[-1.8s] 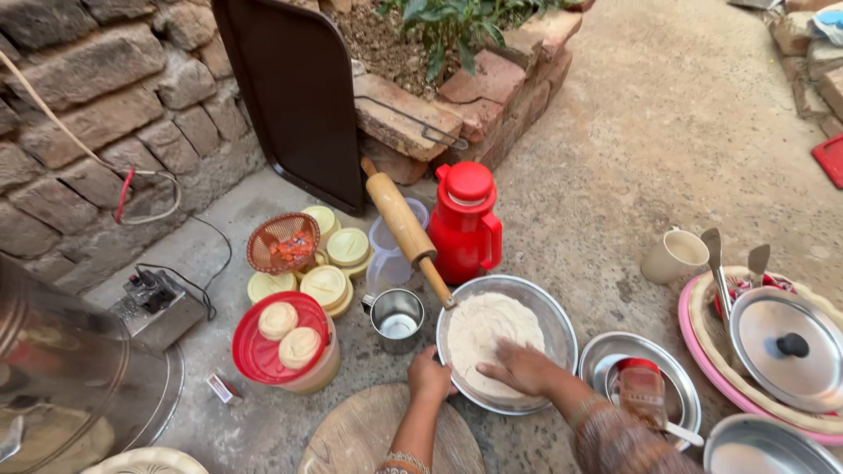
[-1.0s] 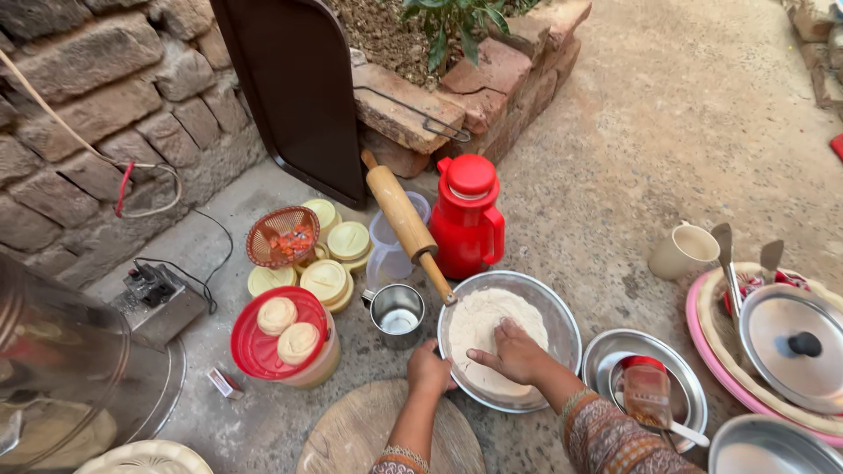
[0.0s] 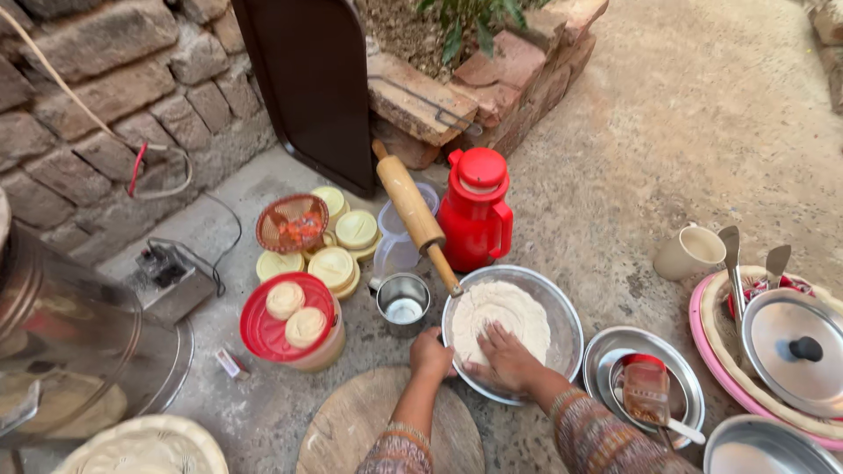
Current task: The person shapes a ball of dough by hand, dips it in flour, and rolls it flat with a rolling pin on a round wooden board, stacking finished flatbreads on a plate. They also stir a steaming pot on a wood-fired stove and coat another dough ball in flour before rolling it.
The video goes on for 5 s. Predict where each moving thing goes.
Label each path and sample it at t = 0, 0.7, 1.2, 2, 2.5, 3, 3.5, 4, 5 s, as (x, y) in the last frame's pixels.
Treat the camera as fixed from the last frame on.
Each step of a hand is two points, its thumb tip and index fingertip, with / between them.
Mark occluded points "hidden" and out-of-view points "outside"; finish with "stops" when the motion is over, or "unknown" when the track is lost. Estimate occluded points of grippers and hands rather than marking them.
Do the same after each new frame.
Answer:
flour-dusted dough round: (498, 325) (502, 331) (500, 330) (502, 336) (499, 336) (448, 380) (356, 473) (373, 461) outside
wooden rolling pin: (410, 204) (410, 204) (410, 204) (410, 204) (410, 204) (410, 204) (410, 204) (408, 203) (398, 327)
left hand: (456, 342)/(448, 321) (458, 342)/(451, 323) (459, 343)/(448, 321) (456, 359)/(440, 333) (464, 365)/(446, 335) (382, 377)/(375, 359) (337, 407)/(346, 391) (398, 405)/(380, 387) (331, 380)/(317, 363)
right hand: (449, 359)/(470, 320) (453, 362)/(489, 338) (460, 351)/(495, 366) (489, 319)/(501, 304) (485, 318)/(484, 313) (461, 332)/(459, 327) (376, 426)/(380, 403) (428, 246)/(445, 225) (431, 377)/(431, 347)

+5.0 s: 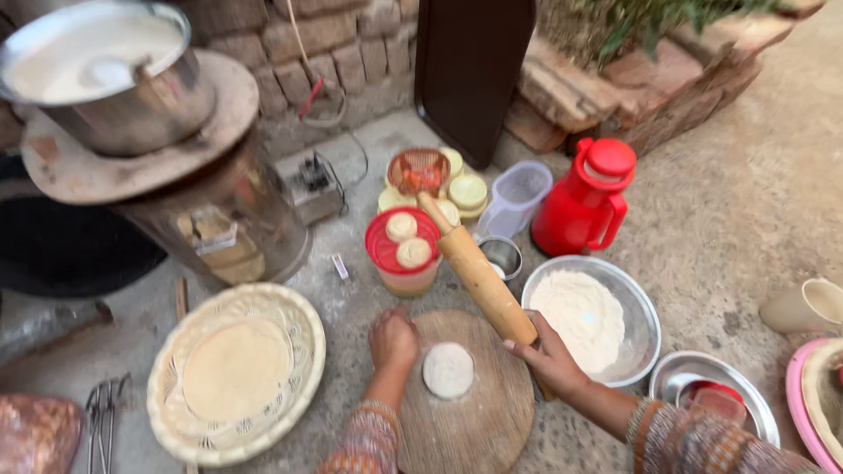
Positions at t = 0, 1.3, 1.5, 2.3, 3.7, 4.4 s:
wooden rolling pin: (487, 287) (443, 383) (450, 396) (450, 378) (470, 442) (457, 373)
left hand: (415, 315)/(407, 297) (409, 413)/(374, 372) (417, 430)/(380, 378) (417, 416)/(380, 370) outside/(395, 422) (425, 408)/(388, 364)
right hand: (505, 340)/(508, 317) (490, 400)/(503, 342) (503, 432)/(513, 365) (493, 404)/(509, 342) outside/(534, 402) (500, 406)/(520, 343)

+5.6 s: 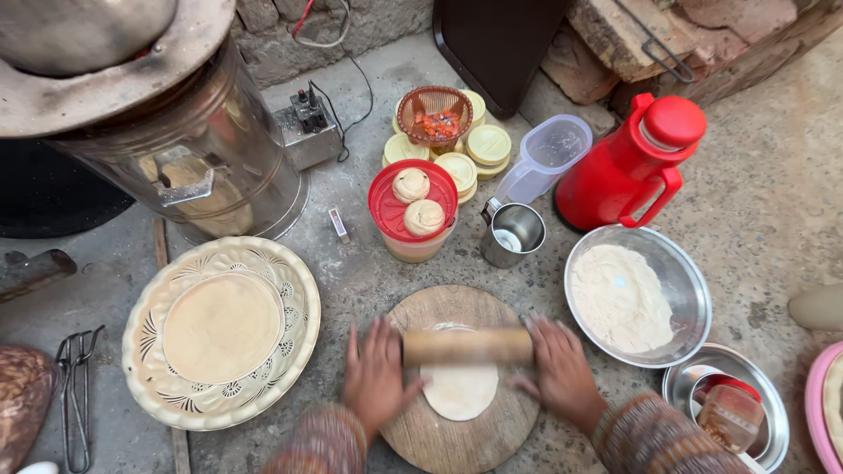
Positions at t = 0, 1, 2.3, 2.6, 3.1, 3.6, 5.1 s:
flour-dusted dough round: (460, 377) (460, 377) (467, 386) (467, 390) (445, 348) (447, 369) (447, 369)
wooden rolling pin: (466, 346) (468, 350) (551, 316) (553, 318) (541, 320) (461, 371) (453, 400)
left hand: (432, 377)/(392, 326) (431, 384)/(392, 336) (446, 368)/(430, 349) (459, 364)/(456, 354) (458, 364)/(462, 356) (417, 393)/(385, 335) (412, 433)/(374, 364)
right hand: (508, 380)/(530, 318) (508, 386)/(533, 323) (574, 375)/(603, 360) (572, 377)/(600, 361) (564, 379)/(595, 372) (501, 391)/(528, 366) (492, 446)/(525, 372)

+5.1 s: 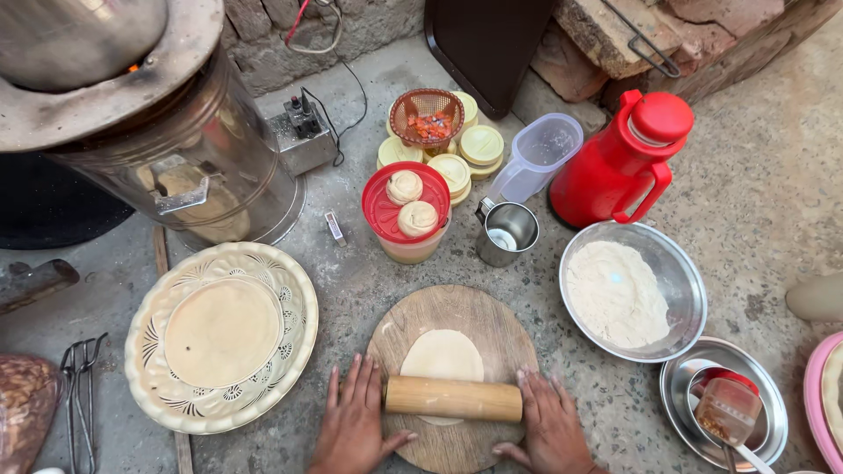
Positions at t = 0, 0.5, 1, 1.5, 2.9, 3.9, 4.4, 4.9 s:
flour-dusted dough round: (443, 371) (443, 371) (445, 374) (453, 381) (609, 285) (602, 290) (614, 279) (609, 279)
wooden rolling pin: (453, 399) (455, 401) (515, 347) (510, 352) stops
left hand: (413, 432)/(374, 365) (415, 429)/(376, 363) (432, 360)/(415, 331) (454, 355)/(453, 345) (511, 334)/(514, 330) (512, 334)/(515, 329) (494, 331)/(498, 325) (473, 329)/(474, 322)
right hand: (493, 443)/(523, 370) (496, 440)/(523, 370) (544, 403)/(568, 369) (515, 373)/(542, 320) (610, 265)/(620, 250) (602, 274)/(602, 270) (612, 267)/(623, 258) (597, 275)/(602, 264)

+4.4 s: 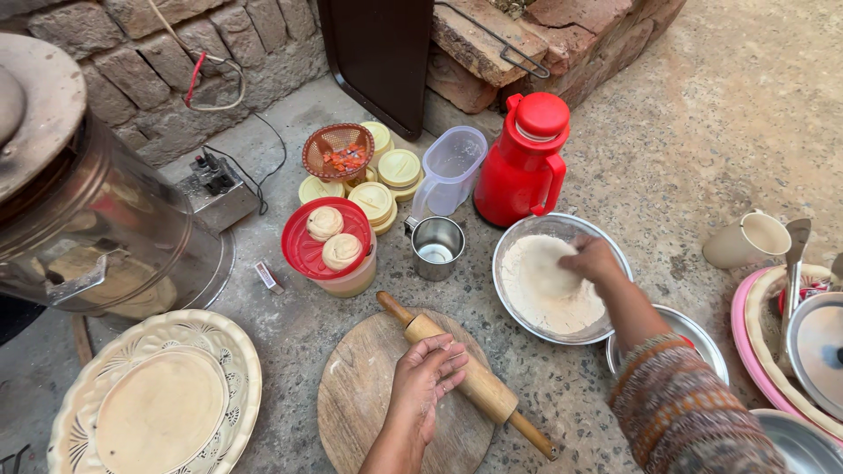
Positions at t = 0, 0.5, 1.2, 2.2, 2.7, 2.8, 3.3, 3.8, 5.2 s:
flour-dusted dough round: (551, 269) (547, 269) (388, 381) (411, 394) (407, 411) (400, 407) stops
wooden rolling pin: (461, 369) (461, 369) (461, 369) (453, 360) (431, 387) (426, 402) (410, 392) (403, 371) (389, 386)
left hand: (445, 345)/(450, 338) (424, 348)/(426, 340) (357, 378)/(356, 370) (474, 433)/(437, 363) outside/(396, 424) (407, 473)/(361, 414) (379, 438)/(338, 391) (374, 411)/(335, 372) (364, 427)/(318, 388)
right hand: (546, 258)/(554, 248) (535, 268)/(538, 257) (409, 434)/(387, 402) (481, 392)/(484, 337) (466, 412)/(456, 362) (460, 421)/(448, 380) (469, 412)/(480, 339) (453, 386)/(472, 316) (447, 398)/(461, 335)

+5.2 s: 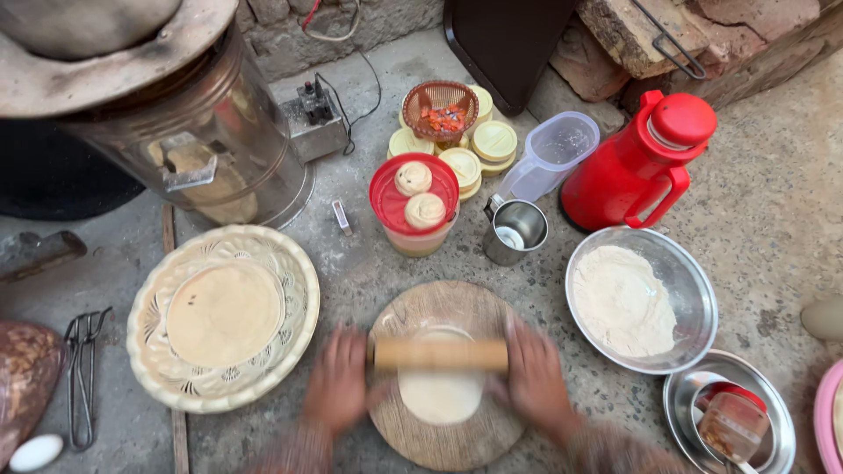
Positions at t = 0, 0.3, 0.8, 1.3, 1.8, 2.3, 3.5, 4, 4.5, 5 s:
wooden rolling pin: (440, 354) (451, 402) (451, 390) (451, 357) (447, 336) (444, 325) (451, 382) (455, 352) (447, 333) (446, 328)
left hand: (396, 383)/(360, 334) (413, 438)/(371, 374) (404, 429)/(370, 363) (411, 393)/(373, 332) (407, 370)/(367, 324) (402, 360)/(367, 313) (411, 418)/(373, 352) (416, 383)/(378, 324) (405, 368)/(368, 318) (404, 360)/(367, 311)
right hand: (483, 380)/(512, 325) (491, 437)/(521, 367) (488, 422)/(521, 357) (492, 391)/(523, 325) (492, 369)/(519, 307) (489, 360)/(514, 297) (494, 426)/(525, 357) (496, 394)/(526, 328) (488, 372)/(519, 309) (488, 366)/(519, 304)

